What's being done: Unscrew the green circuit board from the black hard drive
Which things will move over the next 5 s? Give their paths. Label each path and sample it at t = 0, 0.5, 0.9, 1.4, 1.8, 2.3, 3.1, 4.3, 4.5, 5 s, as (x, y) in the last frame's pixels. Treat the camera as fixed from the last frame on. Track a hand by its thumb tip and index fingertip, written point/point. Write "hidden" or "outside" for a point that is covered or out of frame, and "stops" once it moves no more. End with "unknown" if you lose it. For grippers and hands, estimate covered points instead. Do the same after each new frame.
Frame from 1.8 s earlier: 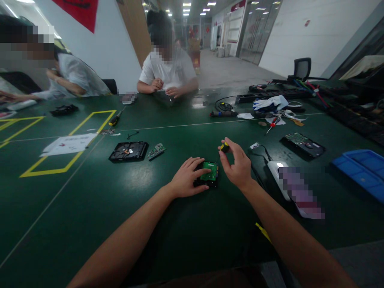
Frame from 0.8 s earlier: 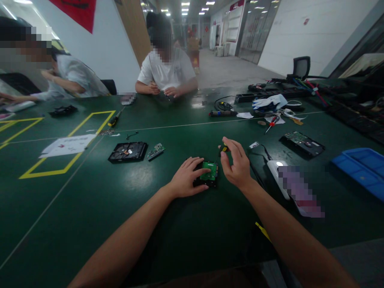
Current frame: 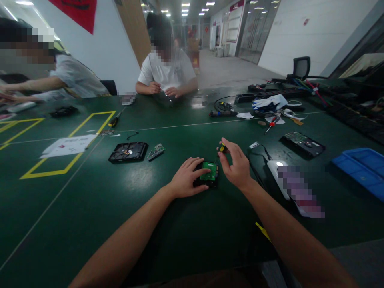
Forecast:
yellow and black screwdriver: (221, 150) (220, 150) (221, 150) (220, 151) (220, 151) (218, 152) (221, 150) (225, 151) (220, 148) (216, 143)
right hand: (221, 155)/(222, 139) (221, 155)/(220, 139) (221, 155)/(220, 140) (220, 156)/(218, 141) (220, 155)/(219, 139) (217, 157)/(218, 143) (223, 154)/(220, 141) (222, 153)/(221, 141) (223, 151)/(218, 138) (220, 147)/(216, 137)

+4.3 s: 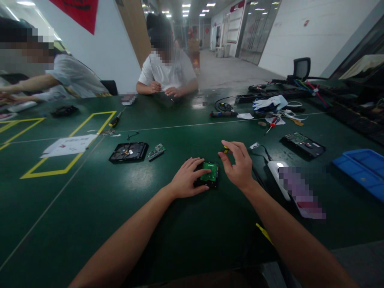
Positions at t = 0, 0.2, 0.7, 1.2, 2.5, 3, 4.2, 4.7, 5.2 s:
yellow and black screwdriver: (226, 151) (221, 148) (217, 144) (225, 145) (224, 149) stops
black hard drive with green circuit board: (205, 174) (205, 173) (205, 170) (205, 169) (204, 169) (203, 168) stops
right hand: (222, 154)/(222, 142) (223, 151)/(219, 138) (220, 147)/(216, 137) (222, 148)/(221, 136) (221, 153)/(224, 141) (223, 154)/(224, 140) stops

